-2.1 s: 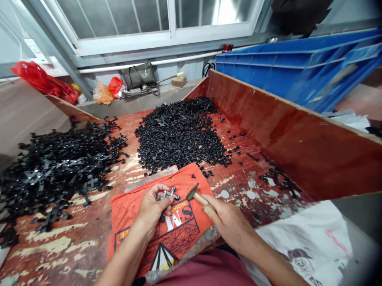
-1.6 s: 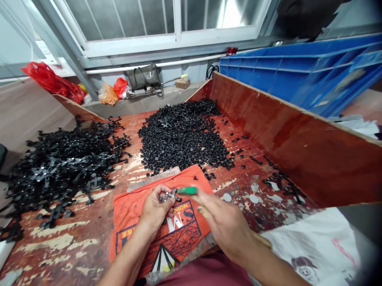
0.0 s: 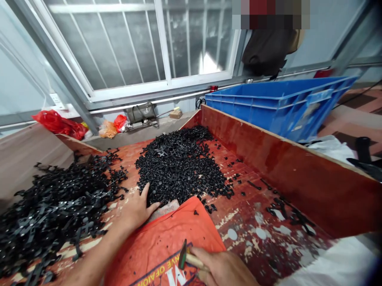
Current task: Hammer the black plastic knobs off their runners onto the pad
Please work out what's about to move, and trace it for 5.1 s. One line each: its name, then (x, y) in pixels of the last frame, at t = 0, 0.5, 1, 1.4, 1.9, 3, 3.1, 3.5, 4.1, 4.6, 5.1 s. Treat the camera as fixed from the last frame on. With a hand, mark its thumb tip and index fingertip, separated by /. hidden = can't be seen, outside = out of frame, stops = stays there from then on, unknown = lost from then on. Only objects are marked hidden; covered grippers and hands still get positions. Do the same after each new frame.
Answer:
green-headed hammer with wooden handle: (198, 262) (199, 263) (203, 260) (190, 245) (194, 230) (224, 237) stops
handful of black plastic knobs: hidden (168, 199) (160, 247) (160, 247) (160, 247) (157, 251) (153, 243) (171, 241) (171, 241) (170, 247) (148, 249)
left hand: (157, 200)/(150, 184) (171, 199)/(174, 198) (140, 241)/(143, 233) (141, 268)/(144, 250) (126, 262)/(129, 254) (131, 248)/(134, 249) (126, 246)/(128, 248) (114, 246)/(119, 237) (124, 223)/(125, 226) (146, 241)/(152, 244) (116, 275)/(118, 279)
right hand: (205, 275)/(188, 256) (207, 277)/(188, 255) (202, 263)/(188, 248) (185, 244)/(178, 240) (187, 229)/(181, 219) (147, 250)/(148, 255) (141, 258)/(140, 266) (162, 213)/(161, 215) (186, 200)/(186, 204) (163, 238)/(161, 242) (146, 251)/(148, 255)

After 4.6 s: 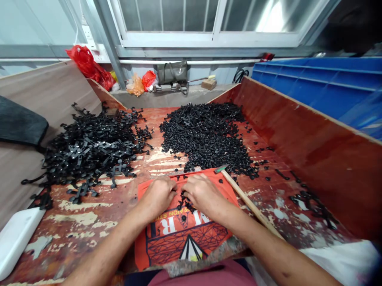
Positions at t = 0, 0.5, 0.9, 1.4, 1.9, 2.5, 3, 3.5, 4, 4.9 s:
handful of black plastic knobs: (184, 201) (166, 197) (177, 196) (173, 202) (173, 204) (170, 202) (173, 200) (184, 198) (185, 193) (188, 191)
left hand: (173, 190)/(177, 194) (149, 205)/(150, 208) (154, 219)/(158, 219) (159, 189)/(161, 192) (162, 186)/(163, 188) (152, 189)/(155, 192) (151, 197)/(154, 198) (165, 212)/(167, 211) (176, 221)/(177, 225) (184, 203)/(183, 206)
right hand: (188, 191)/(186, 194) (175, 197)/(176, 200) (182, 209)/(180, 212) (176, 196)/(171, 196) (178, 200)/(178, 206) (174, 204)/(174, 207) (177, 204)/(175, 208) (200, 193)/(192, 193) (196, 215)/(194, 219) (194, 209)/(190, 210)

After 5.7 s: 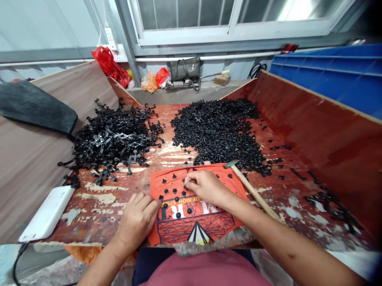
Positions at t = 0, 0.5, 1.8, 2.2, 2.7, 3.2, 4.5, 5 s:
handful of black plastic knobs: (178, 196) (187, 192) (179, 195) (181, 193) (180, 190) (187, 186) hidden hidden
left hand: (158, 205)/(160, 205) (179, 179)/(181, 179) (184, 166)/(186, 169) (185, 173)/(186, 177) (183, 165)/(182, 168) (194, 191)/(192, 195) unknown
right hand: (189, 183)/(187, 189) (196, 170)/(193, 174) (197, 178)/(194, 183) (202, 172)/(199, 173) (192, 176)/(191, 177) (203, 184)/(203, 186) unknown

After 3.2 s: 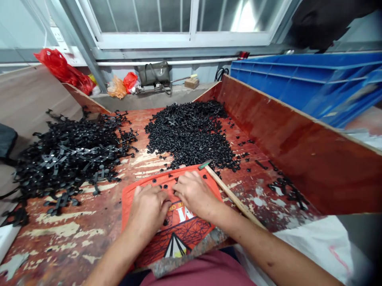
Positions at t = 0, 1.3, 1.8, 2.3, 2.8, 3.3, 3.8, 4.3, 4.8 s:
handful of black plastic knobs: (167, 193) hidden hidden (164, 199) (164, 199) (159, 205) (159, 206) (159, 206) (153, 206)

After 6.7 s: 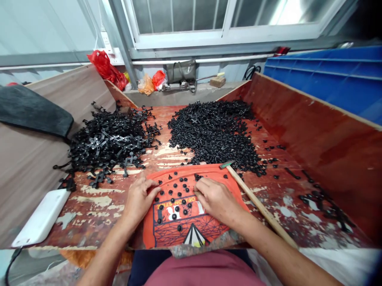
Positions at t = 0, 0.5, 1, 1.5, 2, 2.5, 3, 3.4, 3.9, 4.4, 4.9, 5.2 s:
handful of black plastic knobs: (178, 199) (173, 203) (175, 198) (177, 196) (176, 199) (180, 199) (179, 199) (180, 200) (180, 186) (191, 196) (190, 200) (185, 186)
left hand: (158, 186)/(158, 187) (159, 177)/(160, 180) (159, 170)/(160, 172) (165, 173)/(166, 173) (165, 182)/(164, 187) (178, 184)/(177, 187) (173, 181)/(172, 188) (176, 184)/(175, 187) (192, 213)/(189, 217) (197, 181)/(197, 183) (201, 178)/(201, 183) (199, 213)/(198, 216)
right hand: (200, 191)/(198, 195) (173, 182)/(172, 185) (187, 167)/(186, 167) (189, 162)/(189, 163) (182, 177)/(183, 180) (193, 191)/(194, 194) (188, 186)/(189, 190) (186, 177)/(187, 181) (208, 178)/(201, 178) (223, 183)/(217, 185) (215, 187)/(216, 192) (220, 189)/(218, 190)

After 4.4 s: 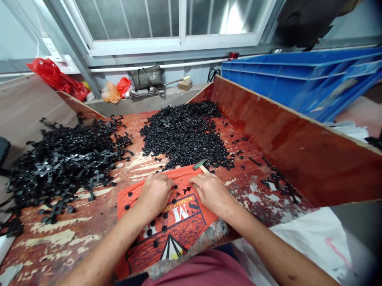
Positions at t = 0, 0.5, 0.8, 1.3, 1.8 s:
handful of black plastic knobs: (166, 207) (165, 211) (159, 197) (163, 218) (163, 215)
left hand: (170, 189)/(171, 191) (173, 185)/(174, 190) (174, 223)/(174, 227) (177, 194)/(178, 195) (177, 189)/(173, 193)
right hand: (195, 185)/(190, 188) (189, 191)/(190, 195) (194, 192)/(192, 194) (188, 212)/(187, 215) (195, 188)/(190, 191)

